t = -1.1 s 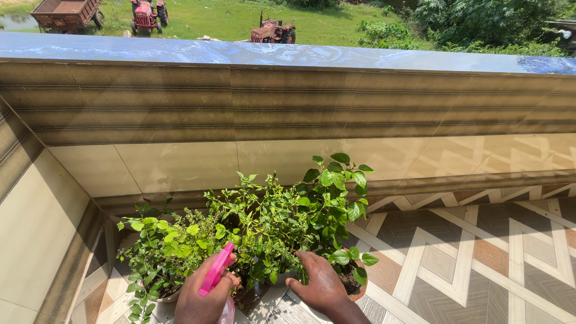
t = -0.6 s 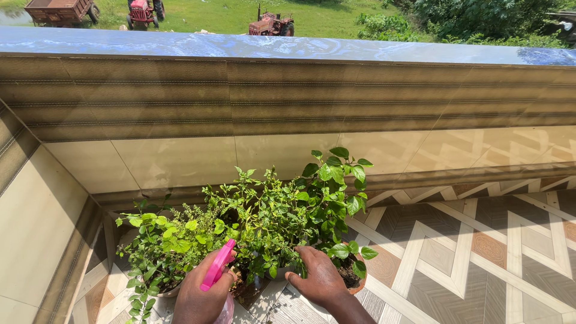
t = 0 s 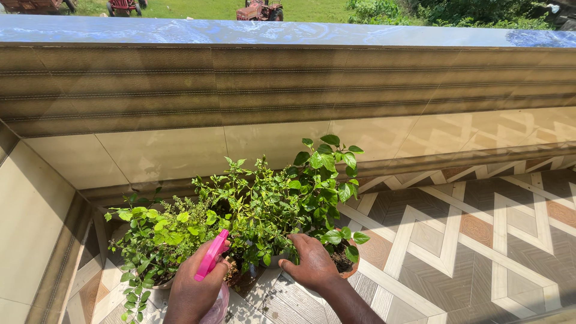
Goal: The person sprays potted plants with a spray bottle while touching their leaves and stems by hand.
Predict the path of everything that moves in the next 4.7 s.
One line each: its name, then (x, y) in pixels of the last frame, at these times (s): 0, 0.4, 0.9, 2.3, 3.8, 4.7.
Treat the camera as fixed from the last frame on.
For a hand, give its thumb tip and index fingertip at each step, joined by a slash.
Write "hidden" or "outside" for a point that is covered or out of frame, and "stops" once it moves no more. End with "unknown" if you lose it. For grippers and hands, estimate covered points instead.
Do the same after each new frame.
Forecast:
pink spray bottle: (212, 274) (211, 273) (212, 282) (196, 274) (199, 276) (200, 277)
left hand: (225, 262)/(224, 243) (225, 262)/(224, 242) (224, 268)/(226, 262) (208, 255)/(202, 236) (211, 259)/(205, 240) (211, 260)/(205, 239)
right hand: (282, 263)/(293, 235) (281, 264)/(293, 235) (281, 264)/(292, 234) (269, 283)/(282, 245) (288, 276)/(297, 245) (284, 269)/(298, 236)

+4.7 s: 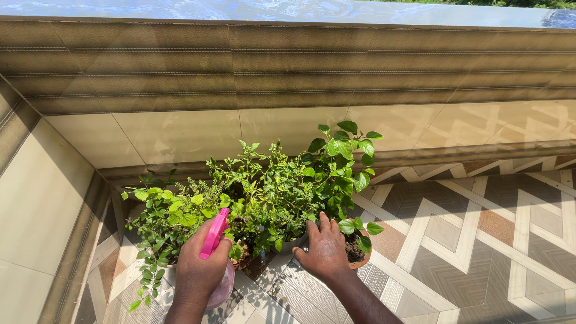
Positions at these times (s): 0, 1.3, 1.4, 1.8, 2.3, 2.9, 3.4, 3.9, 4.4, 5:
pink spray bottle: (216, 256) (216, 255) (216, 253) (219, 253) (220, 253) (218, 253) (207, 255) (204, 294) (209, 302) (213, 318)
left hand: (227, 239)/(221, 219) (226, 237)/(218, 217) (225, 238)/(218, 218) (228, 235)/(219, 215) (231, 241)/(224, 218) (227, 240)/(220, 218) (214, 239)/(206, 220) (217, 276)/(210, 256) (224, 289)/(218, 265) (226, 300)/(222, 275)
right hand: (297, 252)/(312, 222) (295, 247)/(307, 226) (296, 238)/(310, 217) (286, 175)/(291, 160) (252, 175)/(261, 154) (284, 193)/(293, 172) (298, 254)/(304, 226) (316, 298)/(315, 276) outside/(300, 323) outside

